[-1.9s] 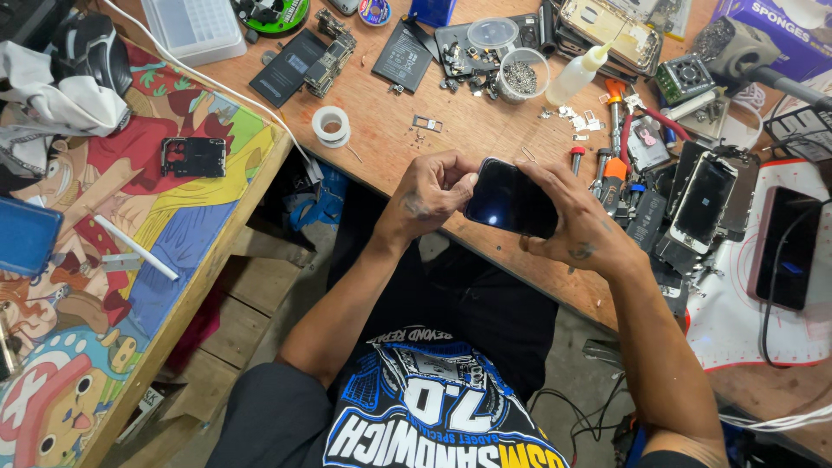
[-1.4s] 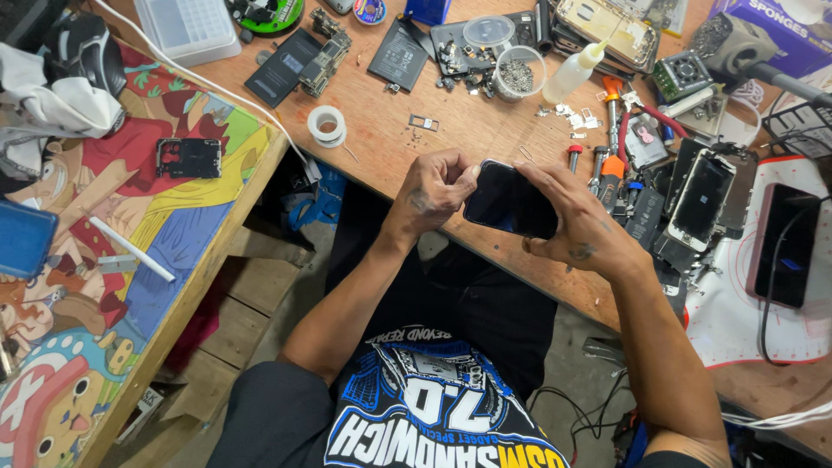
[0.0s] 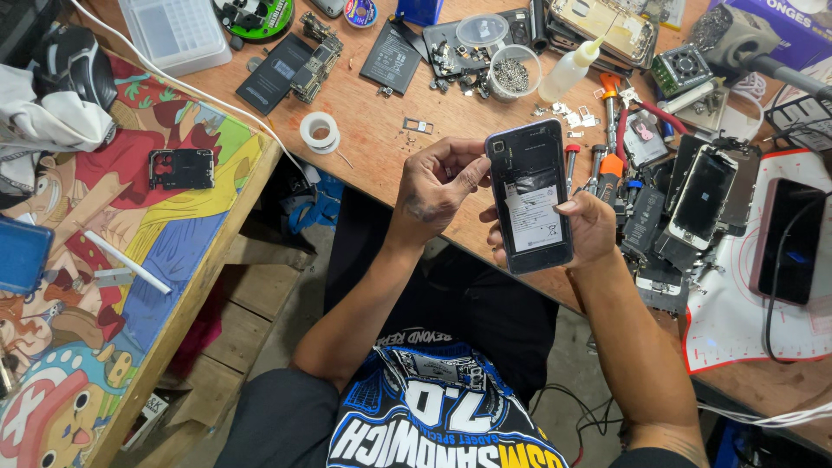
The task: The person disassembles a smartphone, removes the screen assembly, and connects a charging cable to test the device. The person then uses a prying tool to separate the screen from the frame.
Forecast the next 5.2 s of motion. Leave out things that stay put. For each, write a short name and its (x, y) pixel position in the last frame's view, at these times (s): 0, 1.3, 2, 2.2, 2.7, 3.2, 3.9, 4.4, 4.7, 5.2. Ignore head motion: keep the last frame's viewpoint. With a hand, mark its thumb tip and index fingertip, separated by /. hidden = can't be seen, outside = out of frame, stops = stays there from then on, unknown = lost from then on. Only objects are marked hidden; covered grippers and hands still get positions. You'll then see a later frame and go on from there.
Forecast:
black smartphone with exposed battery: (530, 198) (515, 180) (509, 176) (511, 176) (519, 180) (525, 175) (530, 167) (544, 160) (557, 157) (510, 169)
left hand: (486, 163)/(489, 151) (470, 172)/(482, 149) (473, 169)/(477, 143) (486, 173)/(484, 133) (498, 191)/(496, 132) (501, 213)/(493, 133) (502, 214)/(516, 152) (510, 237)/(520, 179) (511, 232)/(515, 194) (464, 185)/(469, 181)
right hand: (570, 206)/(498, 188) (503, 228)/(530, 149) (487, 224)/(525, 150) (487, 221)/(532, 150) (491, 219)/(541, 152) (493, 210)/(554, 150) (499, 192)/(555, 135) (518, 175)/(571, 131) (550, 163)/(580, 131) (509, 219)/(581, 139)

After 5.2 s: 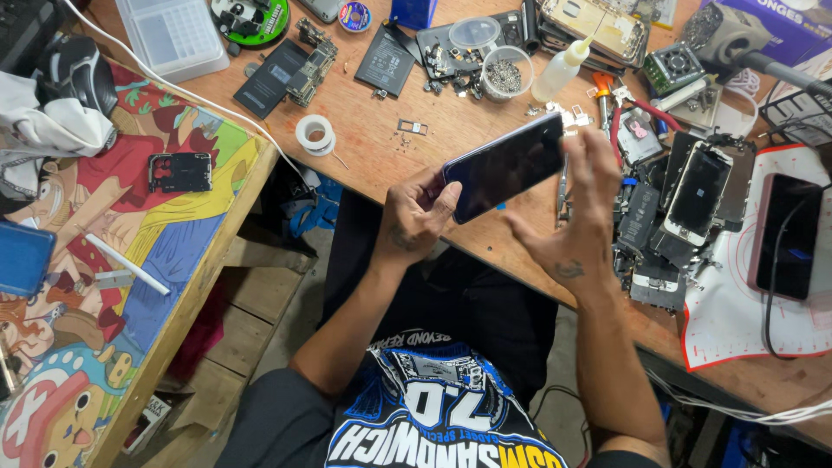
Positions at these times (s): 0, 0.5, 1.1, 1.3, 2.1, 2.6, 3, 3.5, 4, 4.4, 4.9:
black smartphone with exposed battery: (504, 168) (518, 197) (518, 198) (516, 199) (522, 188) (515, 186) (514, 181) (514, 176) (507, 174) stops
left hand: (459, 184)/(465, 180) (466, 195)/(485, 190) (468, 196)/(482, 198) (466, 191)/(482, 190) (471, 204)/(487, 159) (466, 188)/(481, 163) (465, 181)/(480, 152) (467, 178)/(483, 146) (473, 178)/(475, 137) (462, 164)/(476, 137) (484, 183)/(480, 124)
right hand: (505, 217)/(573, 136) (524, 221)/(523, 159) (529, 219)/(513, 164) (528, 223)/(515, 160) (517, 226)/(529, 147) (516, 223)/(528, 146) (510, 219)/(531, 144) (504, 215)/(540, 142) (488, 215)/(538, 151) (483, 213)/(535, 149) (494, 196)/(514, 146)

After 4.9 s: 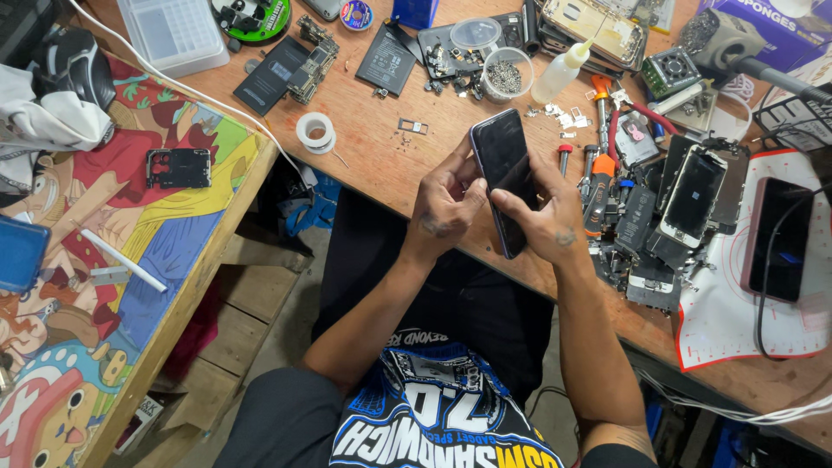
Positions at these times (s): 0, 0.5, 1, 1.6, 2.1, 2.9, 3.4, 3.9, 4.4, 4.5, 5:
black smartphone with exposed battery: (506, 175) (516, 169) (522, 166) (530, 160) (534, 159) (529, 158) (529, 165) (537, 168) (548, 169) stops
hollow purple phone frame: hidden hidden hidden hidden hidden (507, 163) (509, 167) (512, 167) (503, 164) (501, 163) (488, 162)
left hand: (482, 182)/(478, 124) (494, 187)/(500, 150) (497, 200)/(505, 184) (503, 212)/(510, 179) (505, 220)/(516, 191) (504, 231)/(512, 181) (508, 232)/(511, 180) (503, 230)/(503, 185) (479, 221)/(481, 184) (478, 217)/(475, 178) (464, 208)/(458, 170)
right hand: (492, 195)/(512, 145) (505, 180)/(524, 137) (505, 177)/(538, 132) (505, 178)/(544, 133) (502, 175)/(533, 136) (503, 177)/(532, 129) (515, 176)/(532, 136) (537, 173)/(541, 130) (575, 169)/(534, 149) (582, 167)/(534, 147) (587, 166)/(530, 146)

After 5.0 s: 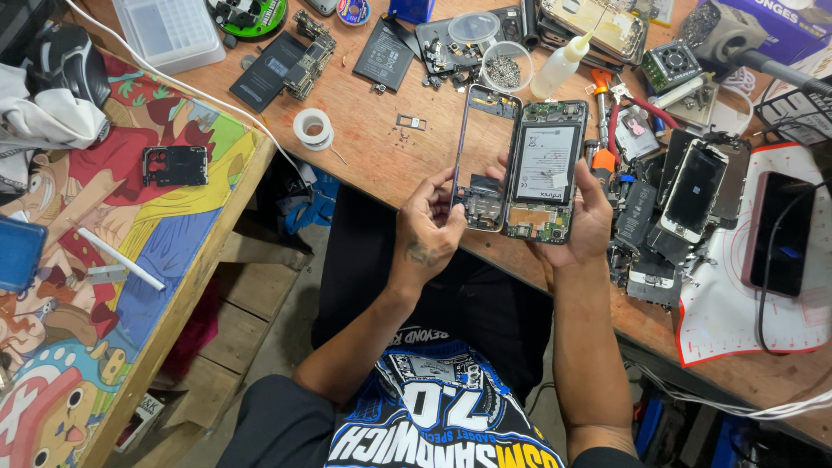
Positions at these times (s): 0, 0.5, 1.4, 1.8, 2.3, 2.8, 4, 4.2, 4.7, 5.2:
black smartphone with exposed battery: (546, 172) (556, 171) (555, 174) (550, 175) (534, 179) (525, 166) (468, 168) (478, 179) (487, 183) (484, 182)
hollow purple phone frame: (486, 159) (465, 153) (411, 136) stops
left hand: (463, 205)/(457, 167) (414, 177)/(420, 153) (371, 109)/(356, 84) (376, 128)/(361, 86) (437, 132)/(427, 113) (479, 197)/(478, 180) (484, 197)/(462, 135) (495, 209)/(478, 156) (512, 225)/(494, 178) (512, 228)/(477, 157)
right hand: (586, 162)/(529, 142) (594, 164)/(542, 141) (595, 166)/(543, 141) (591, 165)/(539, 142) (575, 168)/(541, 151) (591, 171)/(562, 153) (504, 203)/(495, 185) (510, 199)/(505, 182) (511, 198)/(506, 193) (512, 200)/(509, 198)

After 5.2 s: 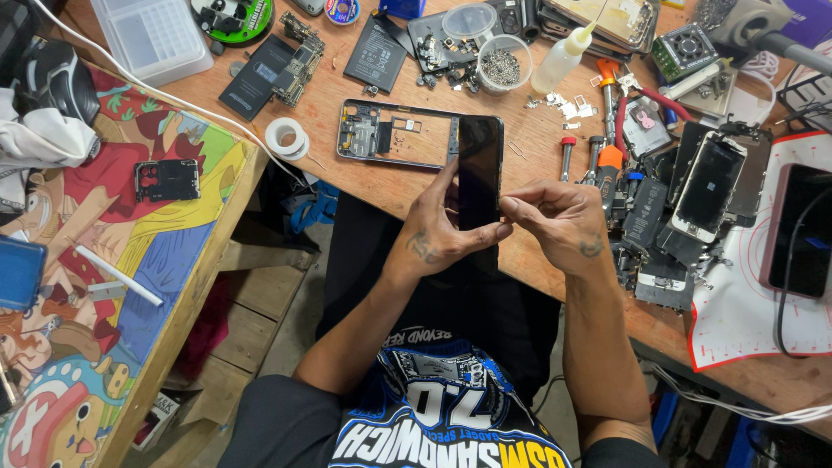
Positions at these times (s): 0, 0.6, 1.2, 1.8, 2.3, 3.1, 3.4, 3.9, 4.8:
black smartphone with exposed battery: (480, 186) (480, 186) (478, 187) (478, 187) (480, 198) (476, 218) (477, 218) (481, 216) (485, 205)
left hand: (510, 234)/(473, 159) (511, 236)/(462, 153) (512, 232)/(475, 150) (510, 234)/(471, 150) (495, 239)/(491, 174) (442, 227)/(499, 234) (444, 229)/(501, 227) (455, 226)/(499, 227) (463, 224)/(500, 206)
right hand: (511, 203)/(508, 200) (510, 203)/(508, 202) (510, 202)/(507, 202) (511, 202)/(508, 201) (502, 211)/(498, 203) (501, 209)/(509, 192) (491, 212)/(497, 184) (487, 208)/(490, 177) (505, 210)/(517, 195)

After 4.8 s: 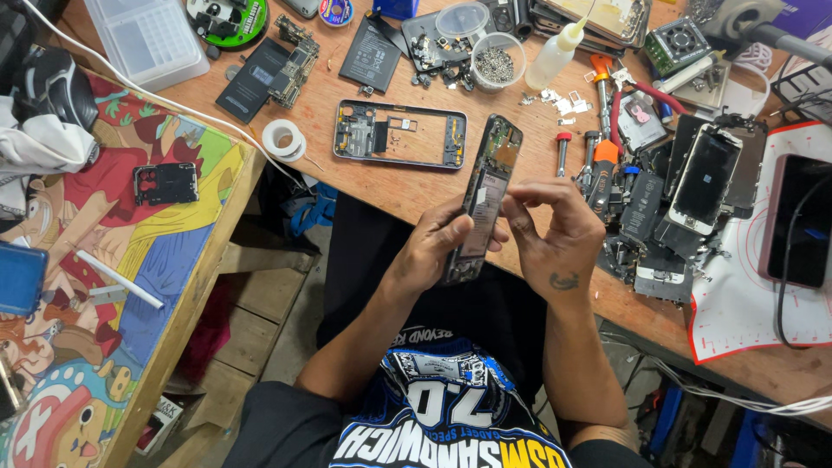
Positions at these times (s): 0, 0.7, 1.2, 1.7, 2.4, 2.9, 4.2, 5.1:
black smartphone with exposed battery: (484, 199) (482, 190) (480, 187) (480, 185) (486, 204) (486, 198) (471, 180) (463, 183)
left hand: (463, 218)/(499, 199) (507, 250)/(466, 153) (511, 250)/(462, 150) (512, 250)/(459, 147) (494, 233)/(480, 179) (497, 237)/(475, 170) (495, 226)/(435, 144) (473, 210)/(426, 151)
right hand: (504, 203)/(516, 188) (505, 210)/(505, 207) (504, 207)/(506, 207) (505, 205)/(506, 207) (503, 203)/(502, 204) (500, 209)/(501, 208) (513, 202)/(503, 198) (501, 207)/(497, 190)

